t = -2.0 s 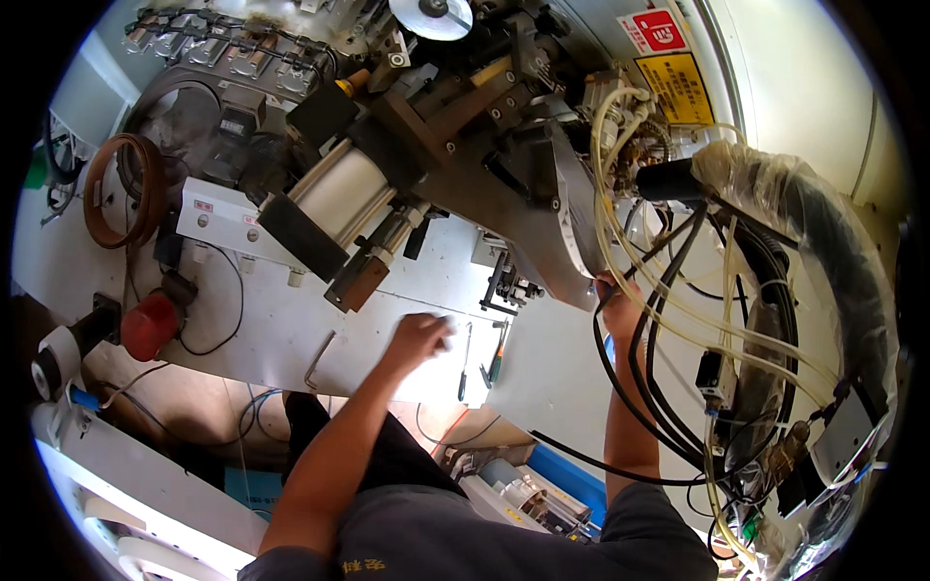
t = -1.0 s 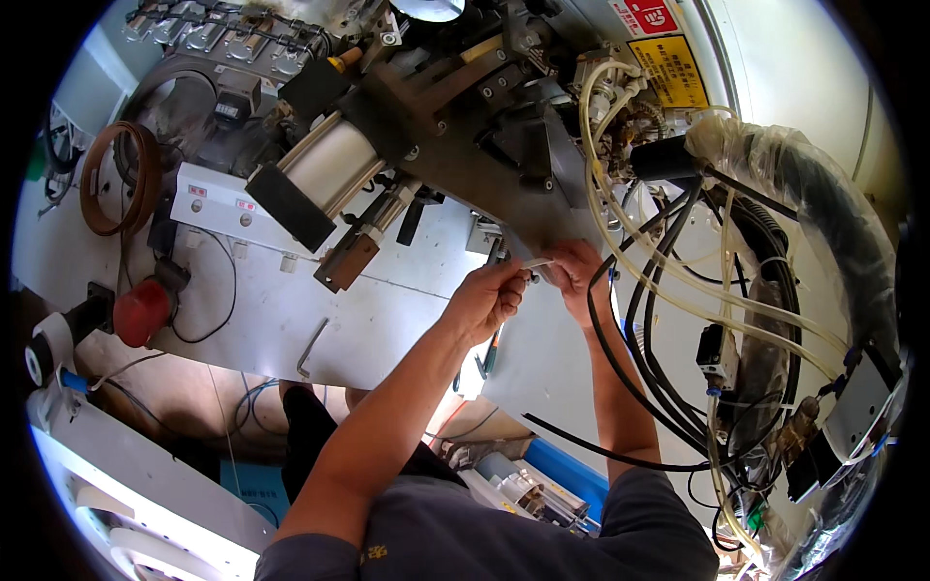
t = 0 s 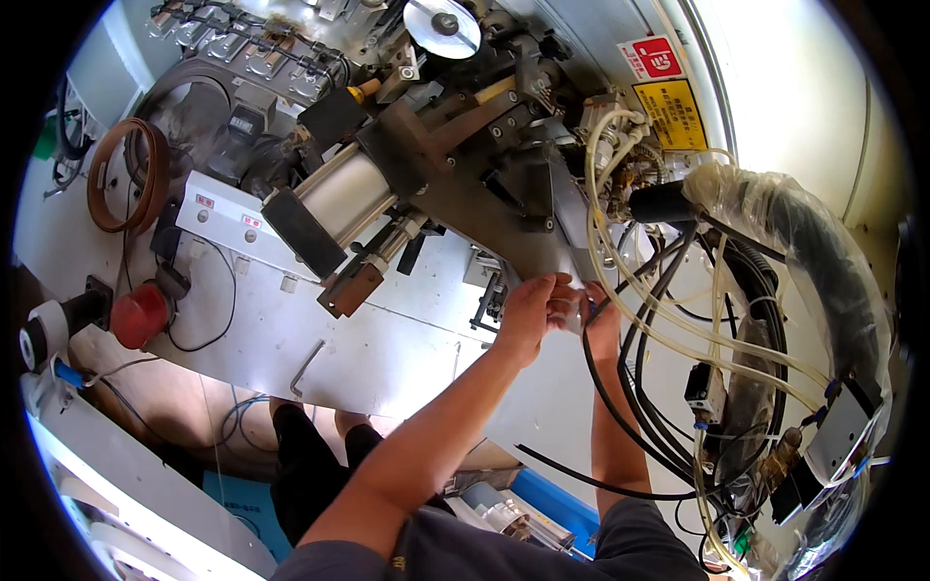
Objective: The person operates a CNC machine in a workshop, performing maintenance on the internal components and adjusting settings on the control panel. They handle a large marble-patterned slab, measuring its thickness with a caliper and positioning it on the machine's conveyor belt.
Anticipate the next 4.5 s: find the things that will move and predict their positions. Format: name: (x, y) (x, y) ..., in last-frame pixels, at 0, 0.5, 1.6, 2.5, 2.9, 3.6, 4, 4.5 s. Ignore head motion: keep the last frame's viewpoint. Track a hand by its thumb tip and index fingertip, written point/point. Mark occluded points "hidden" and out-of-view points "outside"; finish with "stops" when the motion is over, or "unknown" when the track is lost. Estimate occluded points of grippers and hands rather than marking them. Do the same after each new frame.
white edge banding strip: (573, 283) (581, 265) (577, 247) (572, 240) (592, 253) stops
left hand: (547, 277)/(565, 291) (260, 313)/(271, 319) (244, 310)/(258, 317) (243, 312)/(257, 316) (199, 50)/(233, 40) (519, 61)/(505, 57) (518, 35)/(495, 39) (521, 20)/(512, 23)
right hand: (584, 301)/(583, 293) (592, 291)/(593, 291) (583, 276)/(586, 274) (580, 263)/(582, 257) (495, 279)/(497, 244) (547, 51)/(577, 58) stops

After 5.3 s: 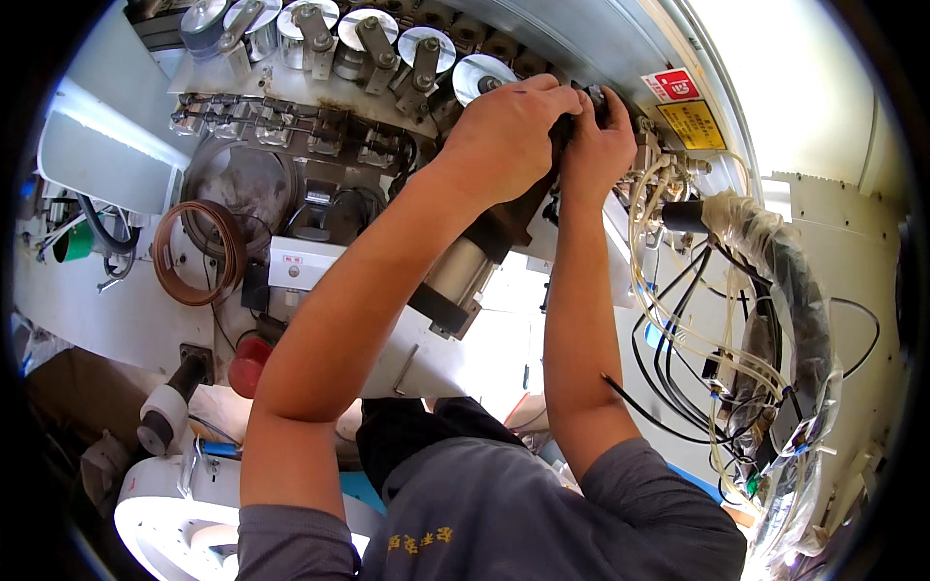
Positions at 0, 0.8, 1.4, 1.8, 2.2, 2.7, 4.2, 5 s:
white edge banding strip: (626, 264) (616, 235) (608, 226) (625, 246) (625, 239) (624, 240) (617, 240) (615, 241)
left hand: (536, 131)/(573, 109) (458, 260)/(472, 248) (460, 252)/(473, 243) (465, 252)/(477, 243) (469, 256)/(479, 245) (469, 259)/(480, 246) (550, 208)/(537, 208) (559, 219)/(551, 198)
right hand: (581, 99)/(603, 95) (623, 253)/(625, 253) (613, 243)/(614, 242) (633, 266)/(635, 263) (634, 260)/(633, 253) (635, 262)/(633, 250) (564, 193)/(554, 183) (568, 193)/(556, 180)

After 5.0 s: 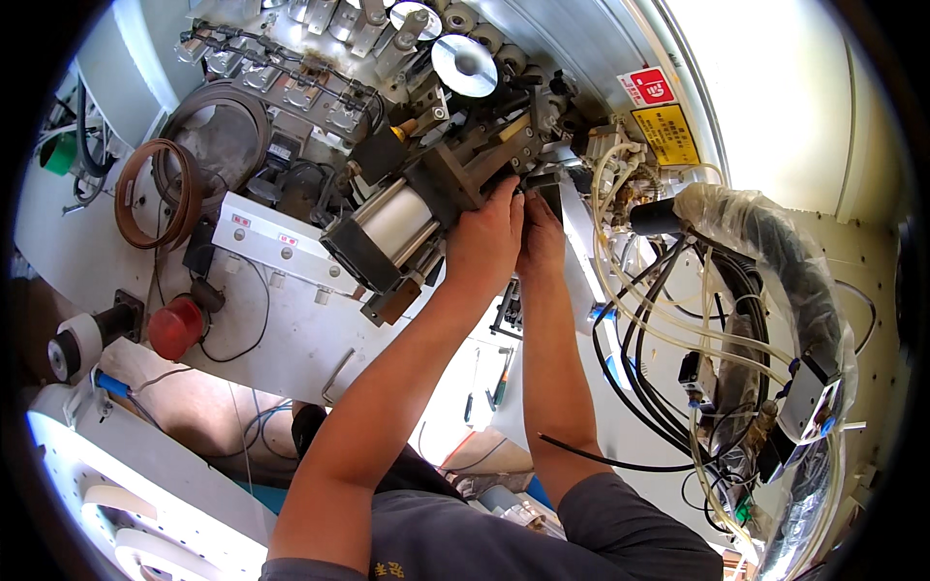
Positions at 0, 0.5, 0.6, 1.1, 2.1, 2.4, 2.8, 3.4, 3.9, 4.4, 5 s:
black clamp lever: (516, 189) (512, 209) (512, 209) (512, 209) (524, 218) (519, 200) (519, 206) (518, 206) (519, 215) stops
left hand: (521, 206)/(514, 185) (542, 252)/(541, 219) (543, 258)/(542, 225) (382, 329)/(389, 332) (514, 195)/(527, 227) (508, 188)/(523, 207) (506, 192)/(523, 212) (516, 191)/(522, 209) (539, 228)/(526, 233) (320, 319)/(328, 332) (310, 326)/(321, 333)
right hand: (534, 192)/(523, 180) (535, 197)/(527, 187) (530, 196)/(526, 186) (588, 285)/(600, 273) (536, 205)/(518, 199) (533, 190)/(524, 185) (530, 193)/(520, 189) (531, 193)/(523, 189) (532, 210)/(527, 195) (589, 275)/(593, 270) (593, 280)/(591, 277)

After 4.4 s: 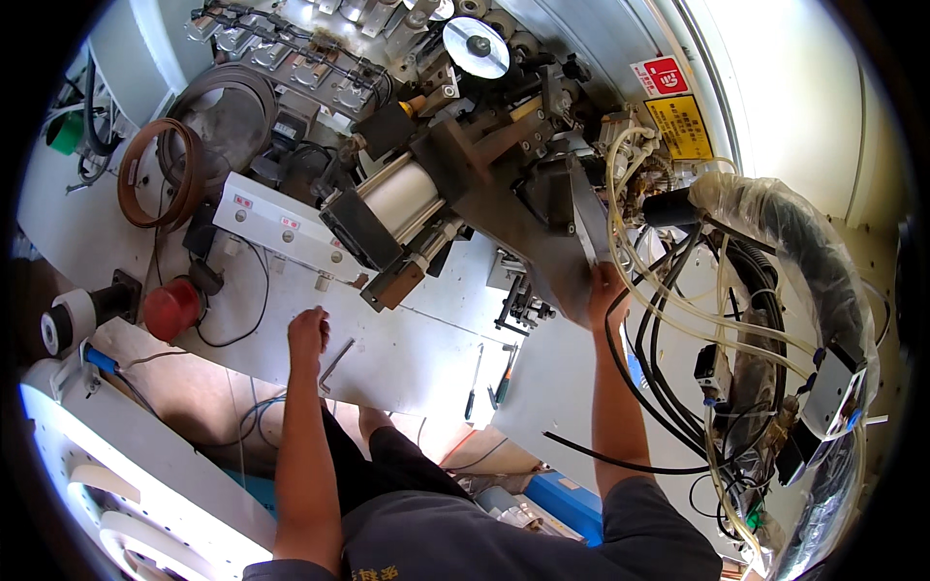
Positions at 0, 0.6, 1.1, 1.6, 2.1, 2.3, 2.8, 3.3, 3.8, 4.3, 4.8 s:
white edge banding strip: (586, 240) (592, 253) (591, 212) (579, 233) (577, 237) (583, 241) (583, 239) (590, 252) (594, 253) (598, 256) (599, 290)
left hand: (320, 307)/(328, 321) (310, 314)/(321, 322) (311, 314)/(322, 321) (311, 316)/(321, 323) (313, 318)/(323, 323) (312, 318)/(321, 323) (311, 320)/(321, 323) (314, 320)/(323, 325) (315, 322)/(326, 325) (314, 313)/(325, 319) (350, 366)/(334, 351)
right hand: (598, 272)/(602, 267) (603, 277)/(600, 274) (580, 237)/(579, 229) (590, 260)/(589, 258) (591, 267)/(592, 266) (597, 270)/(599, 267) (589, 259)/(592, 258) (599, 278)/(600, 270) (602, 281)/(605, 271) (590, 290)/(604, 270) (470, 517)/(470, 503)

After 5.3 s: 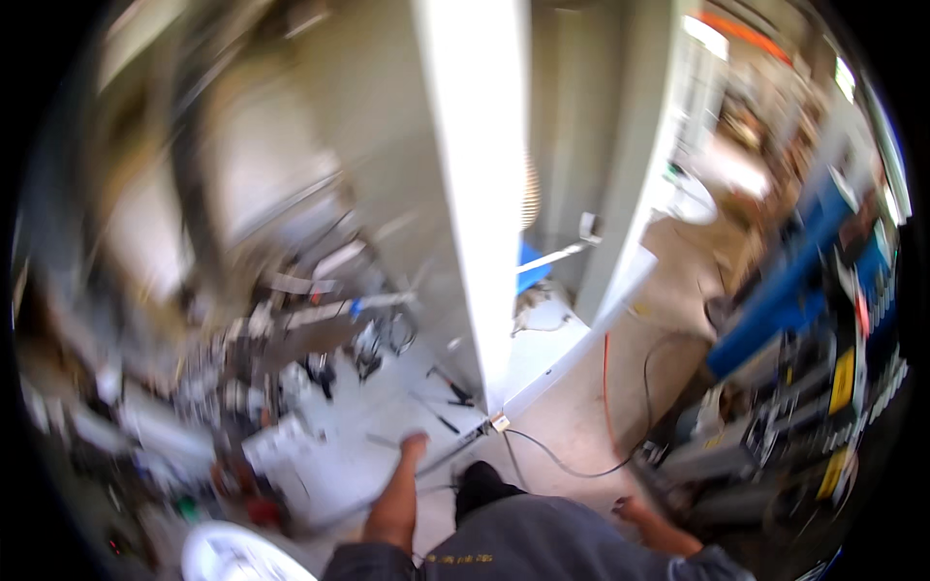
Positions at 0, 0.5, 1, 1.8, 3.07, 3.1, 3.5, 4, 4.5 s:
left hand: (425, 438)/(423, 437) (500, 446)/(497, 447) (611, 372)/(603, 372) (711, 290)/(708, 292) (693, 210)/(691, 213) (691, 207)/(689, 210) (653, 224)/(652, 230) (672, 225)/(673, 230) (658, 121)/(652, 118)
right hand: (603, 512)/(608, 503) (610, 488)/(612, 492) (662, 441)/(660, 452) (733, 343)/(729, 353) (743, 235)/(742, 242) (741, 232)/(740, 238) (710, 195)/(710, 201) (638, 167)/(638, 171) (622, 179)/(619, 183)

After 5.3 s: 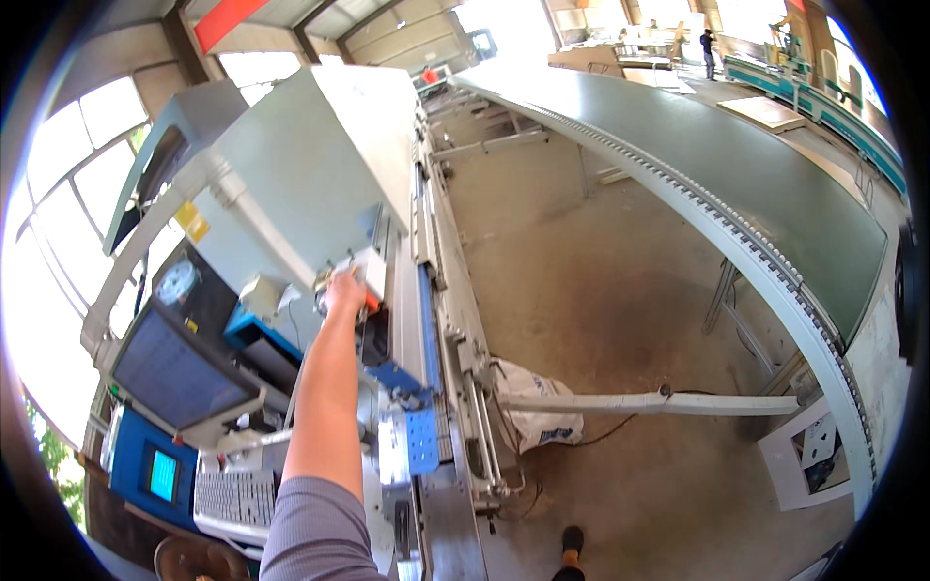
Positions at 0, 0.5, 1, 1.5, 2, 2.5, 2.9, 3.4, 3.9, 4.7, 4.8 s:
orange dial thickness caliper: (368, 301) (388, 257) (719, 530) hidden hidden hidden hidden hidden hidden hidden hidden
marble-patterned slab: (881, 370) (881, 370) (881, 370) (881, 370) (882, 398) (874, 402) (872, 404) (880, 405) (883, 401) hidden hidden
left hand: (359, 283)/(349, 279) (389, 269)/(389, 267) (687, 543)/(697, 535) (814, 540)/(831, 526) (831, 385)/(835, 370) (822, 373)/(818, 357) (814, 377)/(803, 365) (834, 339)/(825, 335) (838, 327)/(838, 335) unknown
right hand: (616, 580)/outside (625, 558)/(623, 557) (717, 549)/(701, 532) unknown

